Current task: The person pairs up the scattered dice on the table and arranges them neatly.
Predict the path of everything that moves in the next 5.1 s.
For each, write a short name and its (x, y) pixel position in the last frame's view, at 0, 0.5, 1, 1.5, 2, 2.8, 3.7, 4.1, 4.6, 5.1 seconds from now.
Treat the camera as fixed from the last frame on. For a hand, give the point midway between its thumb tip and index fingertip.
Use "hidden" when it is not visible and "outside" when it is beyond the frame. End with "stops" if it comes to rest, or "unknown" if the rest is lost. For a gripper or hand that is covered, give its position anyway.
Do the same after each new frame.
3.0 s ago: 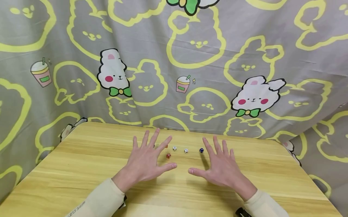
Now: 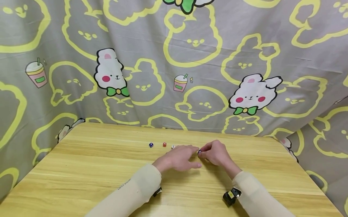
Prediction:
blue die: (200, 153) (196, 158) (189, 166) (181, 175) (176, 183) stops
left hand: (201, 157) (196, 160) (187, 170) (180, 181) (176, 189) stops
right hand: (200, 156) (197, 161) (189, 169) (181, 179) (177, 189) stops

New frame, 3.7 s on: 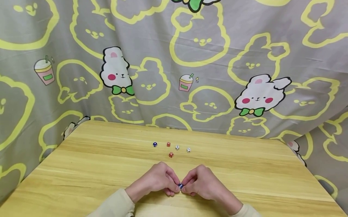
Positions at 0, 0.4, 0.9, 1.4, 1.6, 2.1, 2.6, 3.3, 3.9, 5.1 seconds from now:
right hand: (182, 192) (181, 191) (182, 191) (182, 192) (182, 190) (181, 162) (172, 148) (164, 142) (158, 138) (155, 144)

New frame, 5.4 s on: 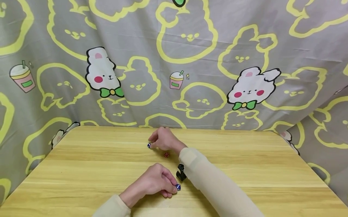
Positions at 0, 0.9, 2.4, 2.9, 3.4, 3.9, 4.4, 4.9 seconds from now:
blue die: (150, 145) (152, 141) (173, 146) (180, 153) (185, 162) (185, 175) (184, 181) (184, 187)
right hand: (148, 145) (151, 143) (173, 148) (181, 155) (186, 165) (185, 179) (185, 186) (185, 193)

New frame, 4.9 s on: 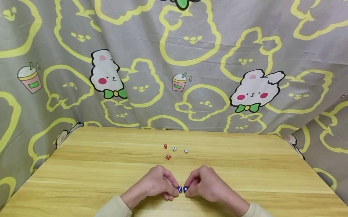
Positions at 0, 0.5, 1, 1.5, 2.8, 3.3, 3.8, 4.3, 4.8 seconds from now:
left hand: (179, 194) (179, 194) (179, 193) (179, 194) (179, 193) (179, 183) (172, 170) (166, 161) (166, 158)

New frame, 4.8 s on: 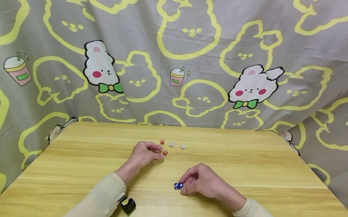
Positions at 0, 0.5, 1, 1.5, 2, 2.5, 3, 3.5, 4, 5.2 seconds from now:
red die: (165, 153) (165, 153) (165, 153) (165, 153) (165, 153) (166, 154) (166, 155) (169, 160) (172, 166) (174, 171)
left hand: (163, 155) (164, 154) (165, 156) (165, 156) (166, 157) (166, 158) (166, 158) (169, 163) (172, 171) (174, 175)

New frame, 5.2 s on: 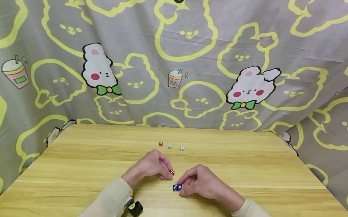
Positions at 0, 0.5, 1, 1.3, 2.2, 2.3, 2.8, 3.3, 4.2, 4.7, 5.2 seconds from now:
right hand: (179, 192) (179, 192) (179, 192) (179, 191) (180, 191) (180, 192) (179, 190) (177, 189) (181, 178) (180, 156) (175, 146)

